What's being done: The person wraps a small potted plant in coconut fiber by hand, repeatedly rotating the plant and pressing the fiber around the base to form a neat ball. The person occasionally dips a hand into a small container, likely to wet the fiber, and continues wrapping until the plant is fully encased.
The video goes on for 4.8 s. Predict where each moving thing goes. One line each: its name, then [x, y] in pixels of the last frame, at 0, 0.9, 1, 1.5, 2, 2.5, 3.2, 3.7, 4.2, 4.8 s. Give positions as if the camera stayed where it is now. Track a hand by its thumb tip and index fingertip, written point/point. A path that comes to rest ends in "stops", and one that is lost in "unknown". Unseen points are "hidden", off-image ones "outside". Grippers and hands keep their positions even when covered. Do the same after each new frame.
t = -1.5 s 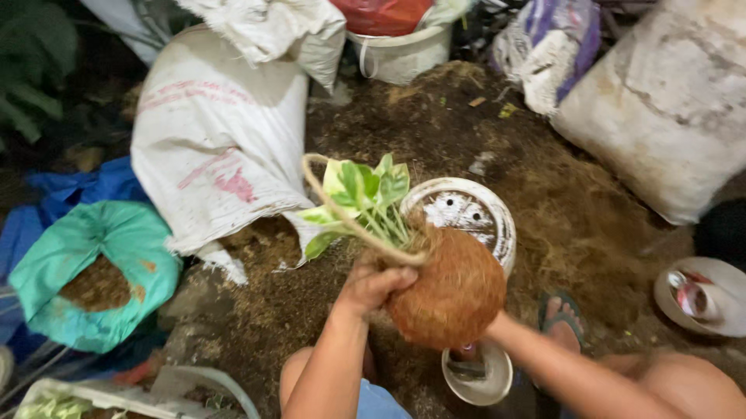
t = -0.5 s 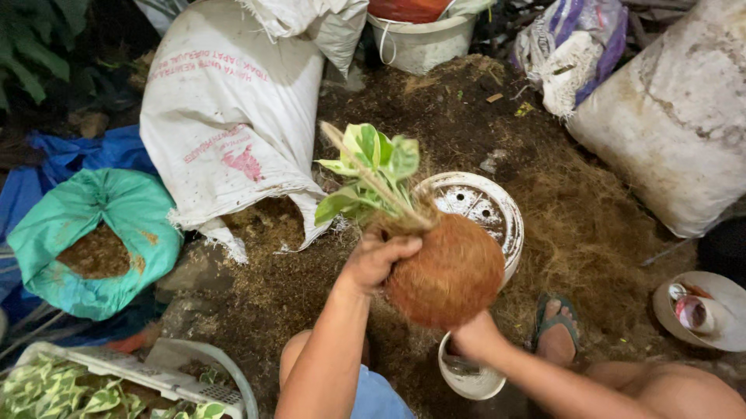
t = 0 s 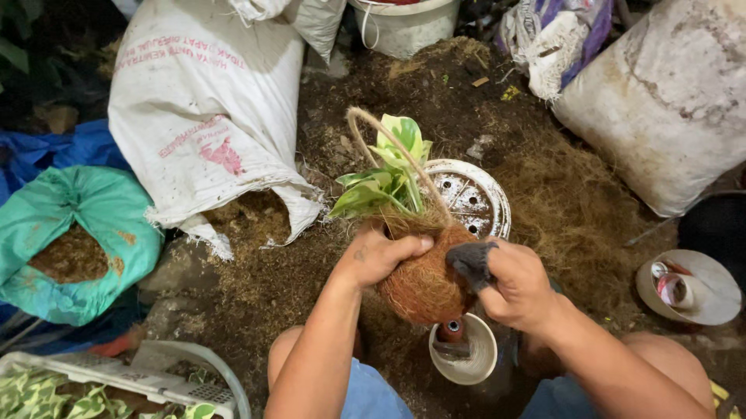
variegated plant in a coconut fiber ball with rope loop: [429, 275] [416, 257] [417, 257] [447, 278] [426, 239] [456, 281] [464, 254] [454, 230] [470, 228] [439, 227]
left hand: [425, 246]/[423, 222] [418, 233]/[401, 203] [421, 236]/[404, 205] [425, 250]/[411, 211] [405, 231]/[401, 193] [426, 247]/[432, 232] [371, 200]/[390, 177] [384, 241]/[393, 189] [470, 306]/[398, 198] [387, 204]/[395, 178]
right hand: [471, 274]/[458, 258] [465, 305]/[448, 287] [472, 296]/[455, 276] [458, 235]/[453, 229] [463, 361]/[443, 334] [504, 215]/[491, 205] [505, 211]/[468, 210] [490, 260]/[494, 219] [529, 220]/[511, 199] [497, 245]/[513, 194]

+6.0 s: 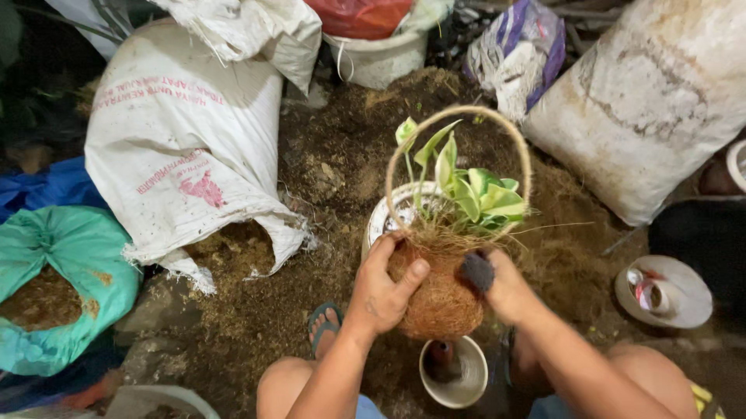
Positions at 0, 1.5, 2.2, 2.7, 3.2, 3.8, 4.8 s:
variegated plant in a coconut fiber ball with rope loop: [442, 285] [439, 275] [448, 293] [440, 297] [435, 277] [439, 272] [448, 267]
left hand: [428, 260]/[408, 232] [417, 256]/[403, 223] [453, 303]/[419, 245] [441, 279]/[419, 254] [378, 261]/[369, 219] [364, 239]/[414, 236] [382, 247]/[390, 213]
right hand: [456, 263]/[449, 258] [467, 282]/[456, 270] [452, 274]/[446, 255] [432, 312]/[436, 267] [476, 254]/[455, 246] [491, 278]/[471, 261] [509, 251]/[453, 236]

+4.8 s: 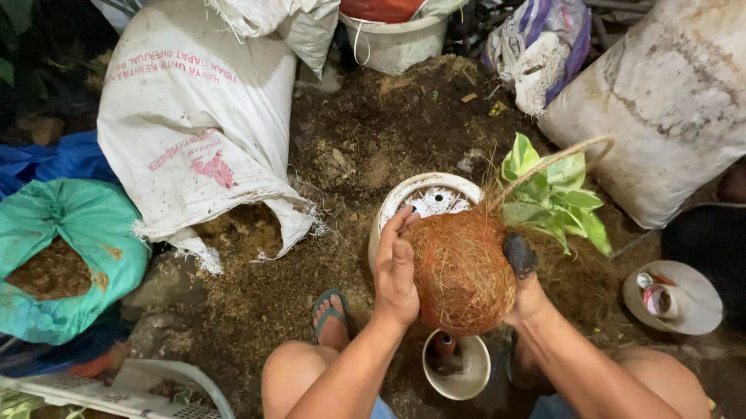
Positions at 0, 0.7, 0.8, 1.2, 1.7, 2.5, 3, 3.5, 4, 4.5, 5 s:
variegated plant in a coconut fiber ball with rope loop: [462, 268] [443, 235] [444, 234] [470, 245] [471, 254] [498, 242] [451, 226] [478, 238] [466, 264] [468, 270] [459, 270]
right hand: [524, 256]/[466, 238] [508, 229]/[468, 223] [505, 237]/[476, 227] [525, 259]/[507, 228] [526, 234]/[487, 214] [543, 211]/[492, 205] [518, 263]/[510, 202] [538, 244]/[525, 207] [523, 236]/[502, 215] [510, 245]/[480, 214] [520, 222]/[470, 224]

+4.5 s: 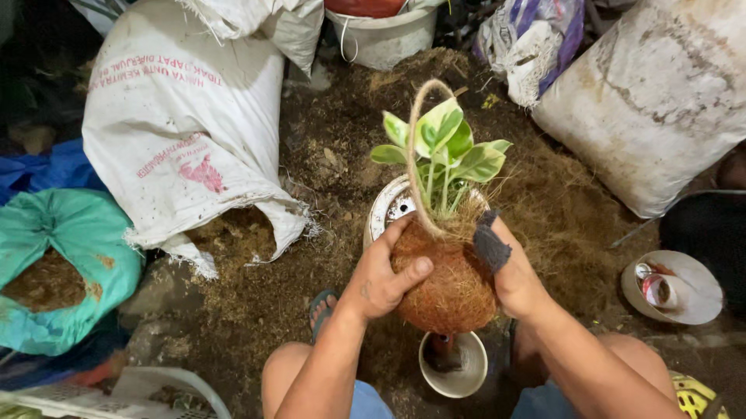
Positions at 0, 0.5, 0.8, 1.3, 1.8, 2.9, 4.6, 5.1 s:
variegated plant in a coconut fiber ball with rope loop: [445, 270] [440, 268] [436, 270] [446, 253] [447, 276] [450, 249] [411, 265] [386, 212]
left hand: [429, 266]/[411, 219] [394, 228]/[424, 225] [390, 232]/[422, 228] [367, 223]/[409, 211] [384, 226]/[412, 229] [421, 265]/[384, 203] [414, 252]/[416, 223] [429, 243]/[423, 223]
right hand: [483, 244]/[456, 211] [498, 217]/[450, 221] [496, 208]/[448, 222] [514, 195]/[456, 213] [485, 225]/[443, 229] [491, 256]/[484, 250] [449, 259]/[438, 245] [421, 263]/[426, 254]

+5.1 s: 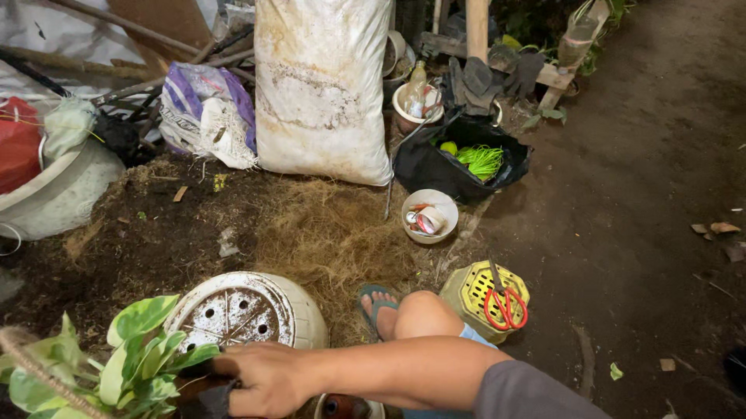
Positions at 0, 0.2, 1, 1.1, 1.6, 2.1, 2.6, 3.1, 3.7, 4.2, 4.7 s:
variegated plant in a coconut fiber ball with rope loop: [146, 390] [118, 408] outside outside [237, 404] [223, 386] [211, 383] [200, 384] [246, 354] [249, 367] [249, 401]
left hand: [220, 373]/[211, 352] [220, 384]/[213, 363] outside/[208, 383] outside/[218, 380] outside/[212, 369] outside/[172, 379] [182, 417]/[164, 396] [214, 391]/[172, 389] [265, 388]/[165, 375] [253, 381]/[184, 382] [146, 418]/[117, 384]
right hand: [220, 406]/[228, 383] [209, 412]/[192, 392] [239, 326]/[203, 357] [232, 325]/[195, 362] [253, 301]/[206, 347] [245, 320]/[226, 303] [235, 329]/[211, 313] [243, 329]/[223, 304] [273, 294]/[257, 297] [276, 309]/[264, 321] [245, 345]/[234, 349]

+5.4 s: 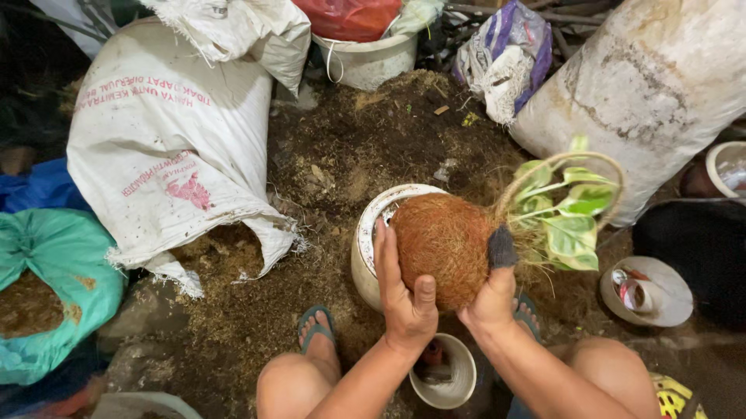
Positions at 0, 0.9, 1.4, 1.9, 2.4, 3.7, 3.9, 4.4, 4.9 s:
variegated plant in a coconut fiber ball with rope loop: [449, 247] [445, 266] [438, 267] [436, 260] [431, 259] [338, 237] [338, 234] [344, 240] [354, 237]
left hand: [428, 279]/[388, 227] [364, 237]/[392, 222] [388, 231]/[388, 214] [398, 251]/[385, 201] [425, 266]/[415, 236] [268, 236]/[304, 205] [275, 237]/[306, 204] [281, 237]/[311, 201] [287, 240]/[325, 207]
right hand: [501, 237]/[470, 220] [468, 233]/[447, 229] [467, 231]/[447, 232] [462, 245]/[438, 240] [479, 246]/[461, 238] [495, 236]/[488, 219] [494, 238]/[475, 223] [483, 248]/[459, 233] [484, 234]/[468, 236]

